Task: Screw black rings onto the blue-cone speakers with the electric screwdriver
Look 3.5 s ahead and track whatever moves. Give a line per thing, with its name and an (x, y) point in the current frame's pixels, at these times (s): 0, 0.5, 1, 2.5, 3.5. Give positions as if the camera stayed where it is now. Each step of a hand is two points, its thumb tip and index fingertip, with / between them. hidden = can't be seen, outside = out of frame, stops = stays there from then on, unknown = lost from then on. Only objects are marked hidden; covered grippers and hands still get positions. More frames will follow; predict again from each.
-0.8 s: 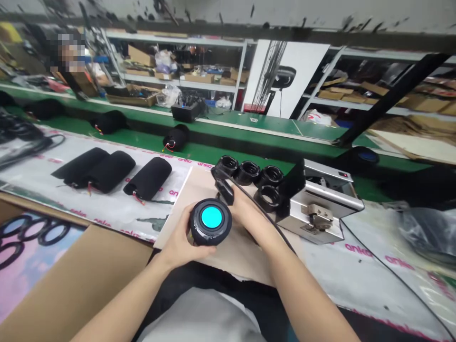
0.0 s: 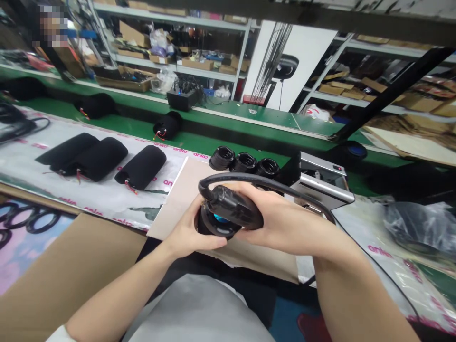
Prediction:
black electric screwdriver: (232, 206) (263, 207) (259, 211) hidden outside
black speaker with blue cone: (214, 220) (223, 216) (227, 218) (226, 221) (255, 218)
black plastic ring: (217, 219) (225, 212) (230, 215) (226, 219) (256, 216)
left hand: (227, 242)/(222, 204) (231, 250)/(219, 193) (238, 250)/(222, 195) (239, 242)/(230, 194) (264, 234)/(260, 195)
right hand: (238, 231)/(209, 193) (234, 241)/(240, 185) (233, 239)/(241, 189) unknown

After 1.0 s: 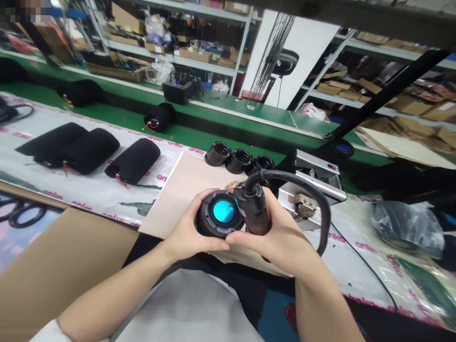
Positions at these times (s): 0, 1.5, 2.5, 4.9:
black electric screwdriver: (254, 208) hidden outside outside
black speaker with blue cone: (221, 215) (220, 217) (249, 215) (268, 224)
black plastic ring: (224, 212) (220, 216) (250, 213) (270, 223)
left hand: (230, 246)/(217, 191) (232, 239)/(225, 191) (257, 230)/(255, 192) (277, 246)/(276, 202)

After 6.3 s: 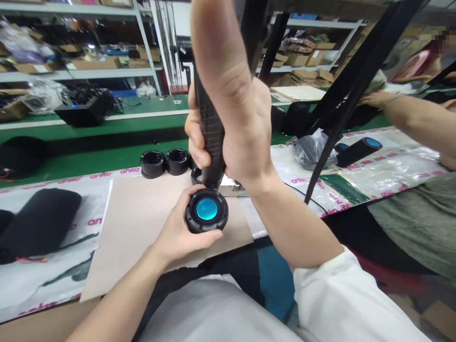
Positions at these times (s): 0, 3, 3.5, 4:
black electric screwdriver: (217, 95) hidden hidden (343, 177)
left hand: (222, 230)/(206, 189) (226, 238)/(218, 196) (225, 245)/(214, 206) (211, 250)/(196, 202)

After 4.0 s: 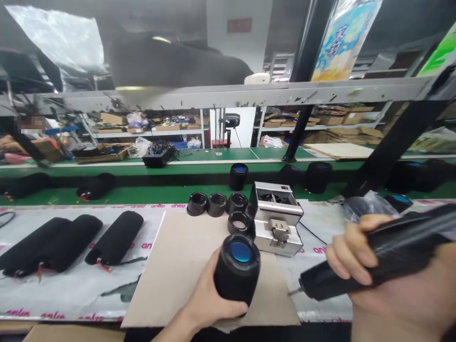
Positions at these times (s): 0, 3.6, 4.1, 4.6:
black electric screwdriver: (385, 255) hidden hidden (353, 275)
black speaker with blue cone: (237, 269) (160, 187) (143, 187) (143, 187)
black speaker with blue cone: (239, 176) (239, 176) (239, 176) (213, 164)
left hand: (247, 312)/(232, 249) (159, 184)/(154, 181) (200, 169)/(197, 164) (216, 162)/(203, 151)

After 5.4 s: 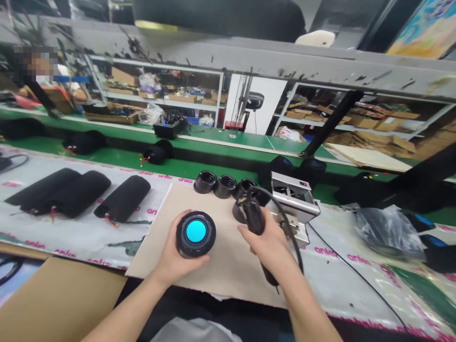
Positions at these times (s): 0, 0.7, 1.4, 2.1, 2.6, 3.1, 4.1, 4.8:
black electric screwdriver: (255, 223) (267, 218) (265, 251) (243, 264) (263, 258) (262, 234) (244, 240) (240, 231)
black speaker with blue cone: (196, 235) (205, 229) (217, 240) stops
black plastic ring: (250, 205) (256, 202) (224, 240) (227, 243) (237, 242) (220, 238) stops
left hand: (208, 251)/(189, 212) (211, 253)/(196, 208) (222, 265)/(208, 212) (228, 266)/(207, 213) (224, 269)/(208, 217) (222, 262)/(208, 211) (227, 267)/(200, 205) (228, 289)/(208, 208)
right hand: (242, 223)/(248, 213) (246, 211)/(259, 205) (232, 258)/(237, 225) (222, 264)/(234, 245) (238, 266)/(238, 229) (234, 248)/(232, 210) (223, 261)/(221, 222) (218, 259)/(222, 220)

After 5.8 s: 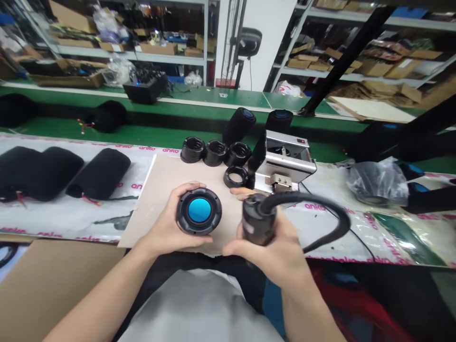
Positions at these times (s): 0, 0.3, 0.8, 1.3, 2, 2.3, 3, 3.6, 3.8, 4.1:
black electric screwdriver: (258, 220) (230, 215) (232, 210) (288, 209) (405, 138) (366, 141) hidden hidden hidden (404, 133)
black speaker with blue cone: (199, 212) (200, 212) (199, 211) (198, 207) (240, 209) stops
black plastic ring: (199, 210) (201, 210) (202, 209) (199, 205) (241, 208) stops
left hand: (213, 242)/(197, 187) (214, 242)/(198, 186) (217, 255)/(199, 185) (214, 225)/(197, 185) (254, 225)/(241, 186) (252, 228)/(239, 187) (256, 226)/(245, 185) (256, 226)/(244, 185) (258, 227)/(243, 185) (259, 231)/(241, 183)
right hand: (220, 242)/(237, 199) (204, 232)/(208, 192) (203, 230)/(216, 194) (251, 206)/(273, 191) (377, 127)/(355, 141) (364, 131)/(332, 149) unknown

